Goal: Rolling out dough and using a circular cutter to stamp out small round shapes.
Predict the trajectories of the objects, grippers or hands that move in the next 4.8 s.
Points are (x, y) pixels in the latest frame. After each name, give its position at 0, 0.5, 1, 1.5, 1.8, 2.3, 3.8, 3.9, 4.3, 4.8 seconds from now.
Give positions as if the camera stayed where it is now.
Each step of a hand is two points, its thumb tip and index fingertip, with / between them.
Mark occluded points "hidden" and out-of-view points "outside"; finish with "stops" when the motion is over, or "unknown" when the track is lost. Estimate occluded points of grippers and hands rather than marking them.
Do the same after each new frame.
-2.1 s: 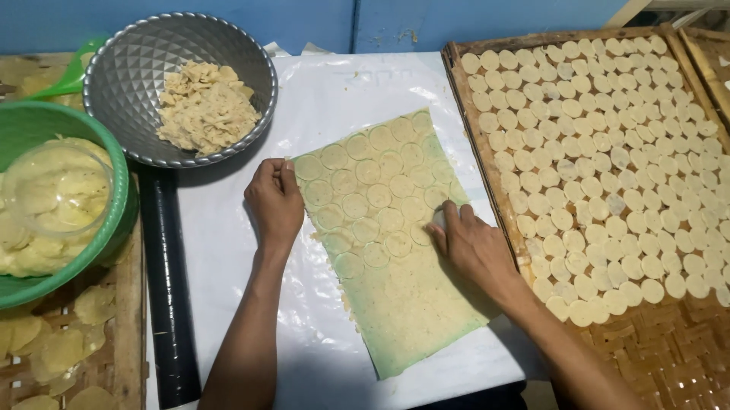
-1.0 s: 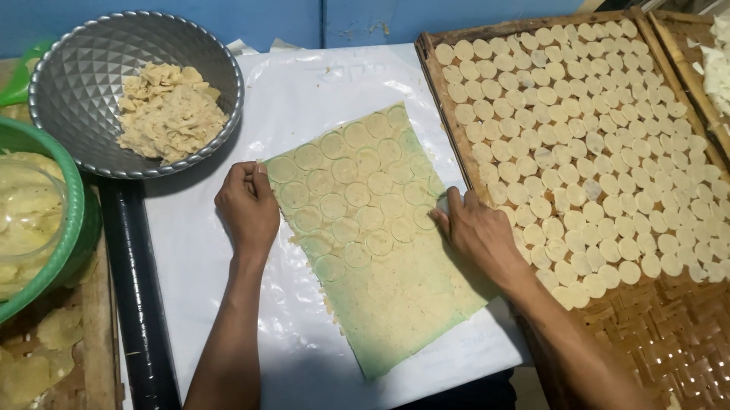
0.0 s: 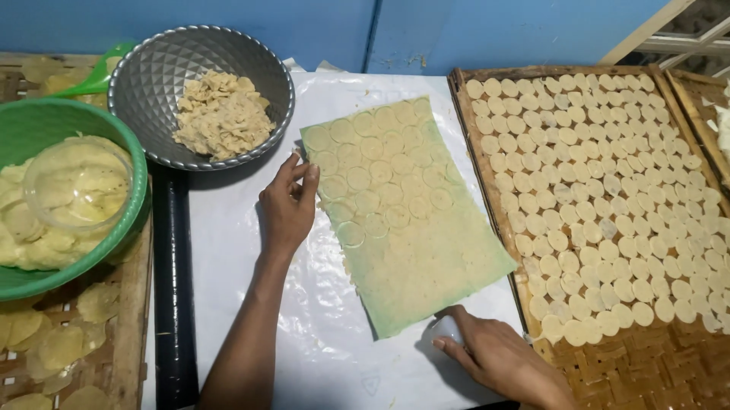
small translucent round cutter: (446, 331) (372, 262) (359, 256) (358, 256) (361, 256) (395, 250) (383, 240) (374, 244) (389, 238) (415, 236)
right hand: (437, 343)/(456, 335) (367, 277)/(376, 250) (352, 268)/(372, 246) (356, 268)/(369, 244) (353, 266)/(370, 243) (390, 263)/(397, 237) (372, 247)/(391, 236) (373, 253)/(388, 244) (385, 244)/(400, 230) (411, 249)/(417, 224)

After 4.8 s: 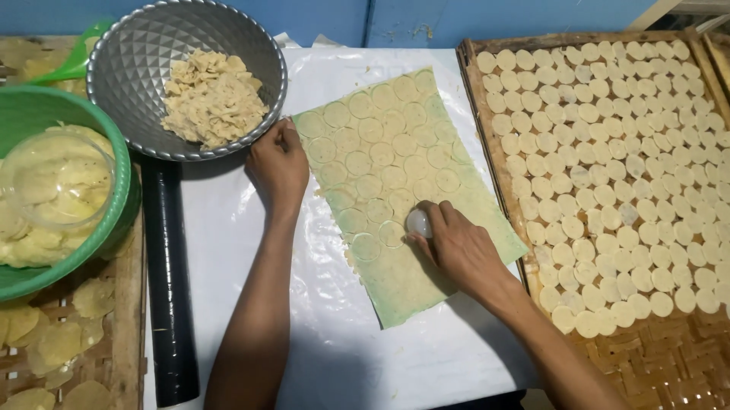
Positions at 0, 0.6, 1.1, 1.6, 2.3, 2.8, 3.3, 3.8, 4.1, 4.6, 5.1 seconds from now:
small translucent round cutter: (419, 223) (409, 223) (418, 220) (443, 212) (435, 205) (468, 204) (453, 194) (454, 194) (491, 192) (479, 186) (486, 182)
right hand: (413, 237)/(421, 211) (404, 234)/(415, 217) (413, 227)/(422, 213) (437, 224)/(445, 198) (422, 213)/(438, 207) (462, 215)/(469, 194) (445, 201)/(460, 195) (448, 201)/(461, 195) (483, 200)/(494, 176) (467, 192)/(487, 188) (478, 189)/(491, 188)

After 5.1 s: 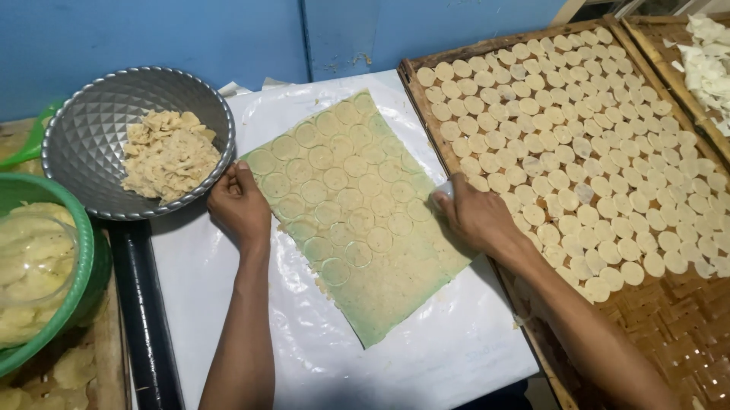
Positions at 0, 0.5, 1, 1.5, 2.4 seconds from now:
small translucent round cutter: (444, 194) (401, 343) (357, 277) (337, 275) (363, 298)
left hand: (242, 166)/(249, 172) (246, 161)/(250, 156) (246, 158)/(235, 144) (254, 157)/(243, 144) (254, 159)/(243, 143)
right hand: (436, 202)/(450, 198) (400, 354)/(401, 326) (352, 296)/(360, 262) (330, 288)/(347, 262) (355, 315)/(368, 289)

